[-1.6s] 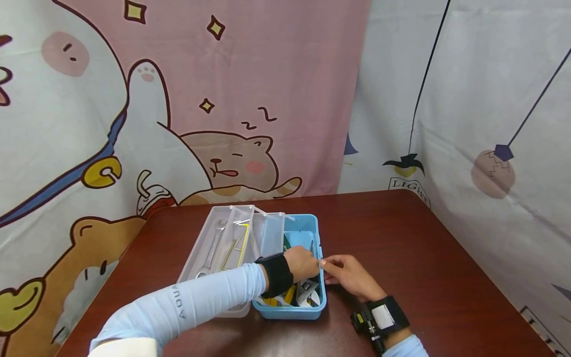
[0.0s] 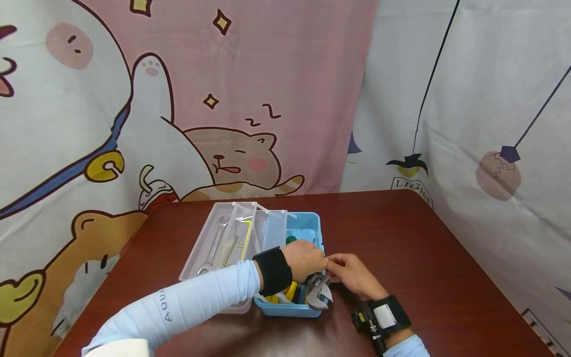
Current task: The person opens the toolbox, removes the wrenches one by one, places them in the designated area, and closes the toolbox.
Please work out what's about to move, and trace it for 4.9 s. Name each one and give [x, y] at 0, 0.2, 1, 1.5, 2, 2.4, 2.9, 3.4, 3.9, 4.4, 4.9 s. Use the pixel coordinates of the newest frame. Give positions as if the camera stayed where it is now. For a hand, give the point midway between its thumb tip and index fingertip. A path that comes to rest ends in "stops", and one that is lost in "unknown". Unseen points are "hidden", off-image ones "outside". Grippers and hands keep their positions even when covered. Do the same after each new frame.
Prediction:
adjustable wrench with green handle: [311, 279] [317, 280] [323, 269] [305, 267] [286, 274] [281, 272] [281, 279] [282, 284] [285, 281] [313, 259] [339, 239]
left hand: [312, 278] [319, 278] [322, 273] [305, 268] [283, 275] [283, 278] [281, 284] [284, 288] [286, 283] [245, 251] [200, 239]
right hand: [323, 265] [323, 266] [324, 269] [322, 263] [322, 260] [326, 246] [295, 275] [292, 279] [299, 275] [319, 258] [337, 246]

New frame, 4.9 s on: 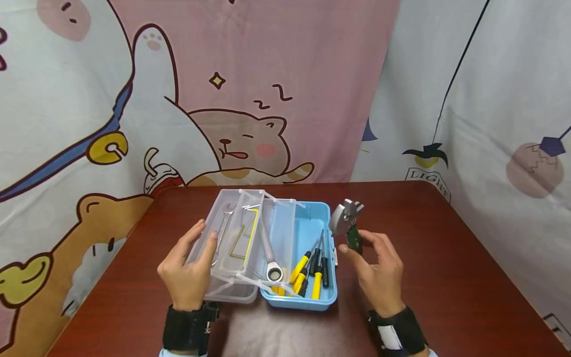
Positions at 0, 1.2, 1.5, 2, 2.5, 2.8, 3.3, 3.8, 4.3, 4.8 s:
adjustable wrench with green handle: [352, 234] [376, 226] [375, 233] [374, 238] [381, 241] [386, 243] [389, 245] [393, 245] stops
right hand: [349, 242] [373, 239] [374, 242] [375, 248] [383, 251] [387, 254] [392, 255] [398, 257] stops

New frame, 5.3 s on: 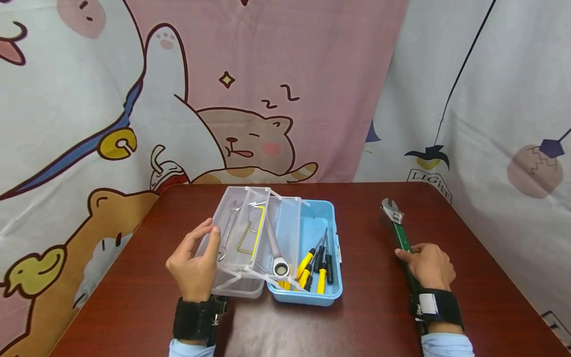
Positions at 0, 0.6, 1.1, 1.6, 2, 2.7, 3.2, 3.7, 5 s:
adjustable wrench with green handle: [403, 242] [403, 247] [407, 250] [404, 251] [404, 252] [401, 251] [406, 254] stops
left hand: [210, 229] [208, 228] [208, 227] [207, 228] [207, 228] [224, 230] [235, 232] [247, 235] [281, 252]
right hand: [408, 255] [409, 259] [413, 264] [409, 267] [409, 268] [396, 256] [361, 235] [345, 239] [355, 241]

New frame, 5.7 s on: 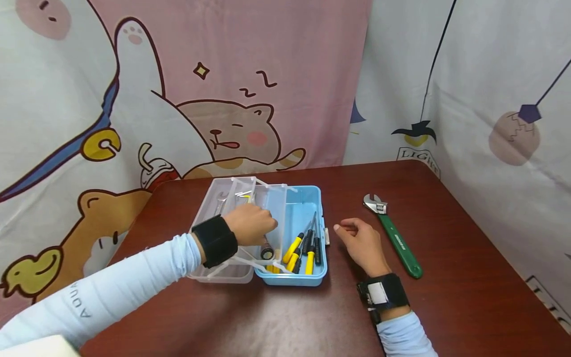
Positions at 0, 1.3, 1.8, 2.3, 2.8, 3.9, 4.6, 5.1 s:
silver double ring ratchet wrench: [260, 228] [262, 227] [263, 221] [260, 212] [253, 217] [264, 235] [271, 242] [277, 245]
left hand: [266, 237] [263, 236] [265, 228] [261, 224] [250, 229] [257, 245] [264, 250] [271, 250]
right hand: [340, 226] [341, 226] [341, 226] [341, 226] [341, 227] [341, 223] [328, 221] [306, 239]

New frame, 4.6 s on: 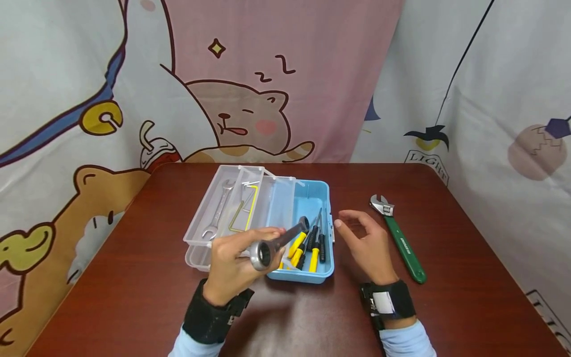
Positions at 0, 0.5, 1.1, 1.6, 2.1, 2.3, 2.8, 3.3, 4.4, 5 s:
silver double ring ratchet wrench: [286, 238] [292, 242] [295, 246] [294, 248] [289, 246] [288, 246] [302, 232] [337, 205] [361, 221] [366, 230]
left hand: [280, 246] [285, 247] [291, 251] [289, 251] [283, 250] [284, 250] [268, 237] [230, 219] [218, 212] [220, 212]
right hand: [339, 220] [316, 236] [302, 247] [300, 252] [301, 253] [303, 253] [311, 243] [340, 226] [364, 240] [371, 250]

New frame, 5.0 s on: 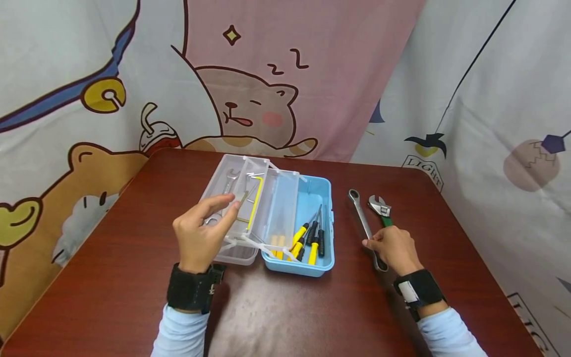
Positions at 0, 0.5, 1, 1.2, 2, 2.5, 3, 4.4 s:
right hand: [370, 248] [372, 253] [373, 254] [372, 254] [371, 254] [371, 255] [366, 248] [349, 227]

